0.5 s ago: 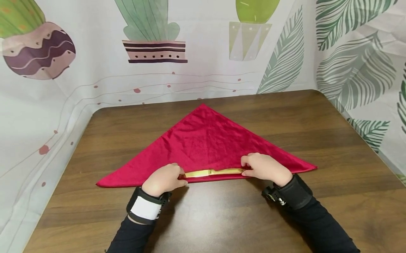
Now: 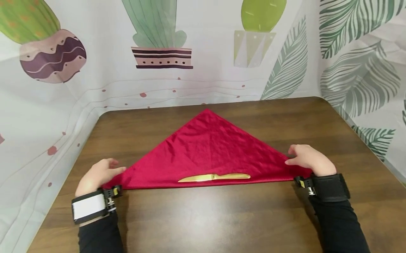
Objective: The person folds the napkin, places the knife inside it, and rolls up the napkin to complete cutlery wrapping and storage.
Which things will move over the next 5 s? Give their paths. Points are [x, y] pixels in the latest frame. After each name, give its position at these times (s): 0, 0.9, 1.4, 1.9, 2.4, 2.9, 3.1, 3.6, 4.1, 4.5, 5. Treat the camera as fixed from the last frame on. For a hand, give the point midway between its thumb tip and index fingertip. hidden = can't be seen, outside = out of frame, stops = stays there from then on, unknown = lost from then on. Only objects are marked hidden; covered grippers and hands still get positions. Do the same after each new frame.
left hand: [121, 166] [105, 186] [113, 170] [152, 142] [209, 149] [207, 152] [196, 154] [189, 175] [186, 182] [187, 182] [190, 176]
right hand: [283, 160] [290, 164] [289, 150] [259, 140] [210, 152] [223, 155] [232, 160] [243, 175] [247, 177] stops

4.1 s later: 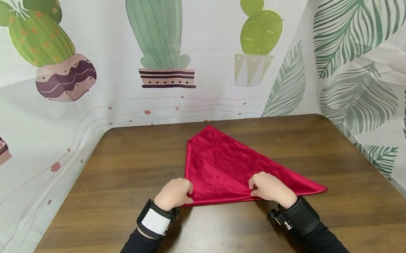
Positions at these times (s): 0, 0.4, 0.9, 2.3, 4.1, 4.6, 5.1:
left hand: [188, 198] [189, 199] [192, 192] [191, 167] [218, 207] stops
right hand: [250, 194] [250, 193] [252, 193] [252, 194] [296, 182] unknown

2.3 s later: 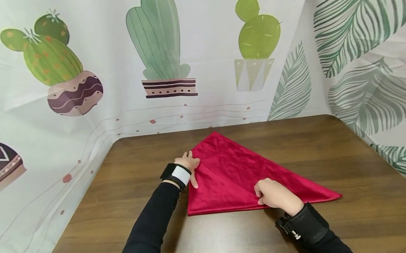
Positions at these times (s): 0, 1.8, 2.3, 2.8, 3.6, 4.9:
red satin napkin: [222, 176] [222, 176] [220, 175] [219, 176] [213, 171] [214, 174]
left hand: [195, 174] [222, 215] [222, 216] [221, 215] [221, 181] [194, 205]
right hand: [257, 201] [304, 188] unknown

